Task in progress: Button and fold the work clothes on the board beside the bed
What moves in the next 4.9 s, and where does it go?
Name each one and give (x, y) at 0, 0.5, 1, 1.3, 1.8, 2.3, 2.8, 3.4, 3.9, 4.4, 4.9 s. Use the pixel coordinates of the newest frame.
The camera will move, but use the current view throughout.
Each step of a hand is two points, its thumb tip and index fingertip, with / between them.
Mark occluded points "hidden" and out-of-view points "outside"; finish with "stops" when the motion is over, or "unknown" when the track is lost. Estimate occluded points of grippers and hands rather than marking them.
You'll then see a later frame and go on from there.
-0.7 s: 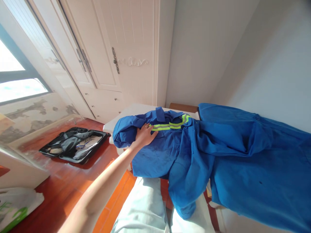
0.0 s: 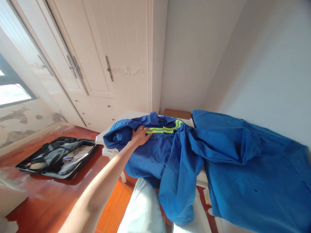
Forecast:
blue work jacket with reflective stripes: (164, 150) (159, 145) (162, 143) (166, 142) stops
left hand: (151, 133)/(149, 129) (151, 129)/(151, 126) (160, 128)/(162, 126) (173, 131)/(171, 125) (171, 133)/(166, 133) (171, 131)/(163, 132) (170, 130)/(165, 132) (168, 126)/(163, 131) (168, 125)/(164, 131) (157, 115)/(154, 120) (166, 125)/(167, 126)

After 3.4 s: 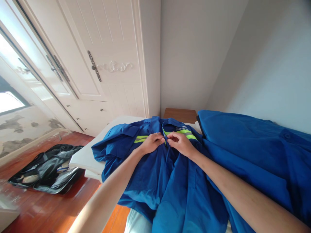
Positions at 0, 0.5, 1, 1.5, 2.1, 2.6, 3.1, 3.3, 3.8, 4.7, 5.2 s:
left hand: (166, 139)/(159, 145) (165, 139)/(160, 145) (150, 123)/(147, 130) (163, 138)/(164, 139) (164, 142)/(161, 146) (162, 139)/(159, 144) (160, 138)/(153, 144) (160, 139)/(153, 145) (161, 143)/(156, 148) (161, 146)/(160, 139) (162, 145)/(161, 145)
right hand: (167, 141)/(166, 139) (169, 139)/(165, 139) (182, 129)/(186, 131) (179, 128)/(184, 126) (168, 133)/(173, 133) (163, 143)/(163, 144) (164, 142)/(162, 142) (164, 142)/(162, 142) (163, 145)/(163, 145) (164, 143)/(162, 144) (163, 143)/(162, 143)

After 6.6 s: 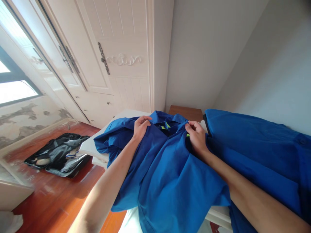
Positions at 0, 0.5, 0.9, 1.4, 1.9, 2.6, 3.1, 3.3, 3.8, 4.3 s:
left hand: (150, 123)/(152, 119) (146, 122)/(149, 120) (151, 127)/(155, 126) (143, 150)/(142, 135) (138, 139)/(138, 126) (168, 140)/(167, 143) (169, 140)/(166, 144) (169, 140)/(166, 144) (168, 141)/(168, 142) (166, 139)/(165, 141)
right hand: (185, 124)/(186, 125) (183, 122)/(185, 120) (169, 157)/(161, 151) (173, 154)/(162, 144) (170, 153)/(165, 153) (166, 144)/(170, 144) (169, 141)/(166, 142) (171, 142)/(167, 142) (170, 141)/(166, 142) (168, 140)/(164, 139)

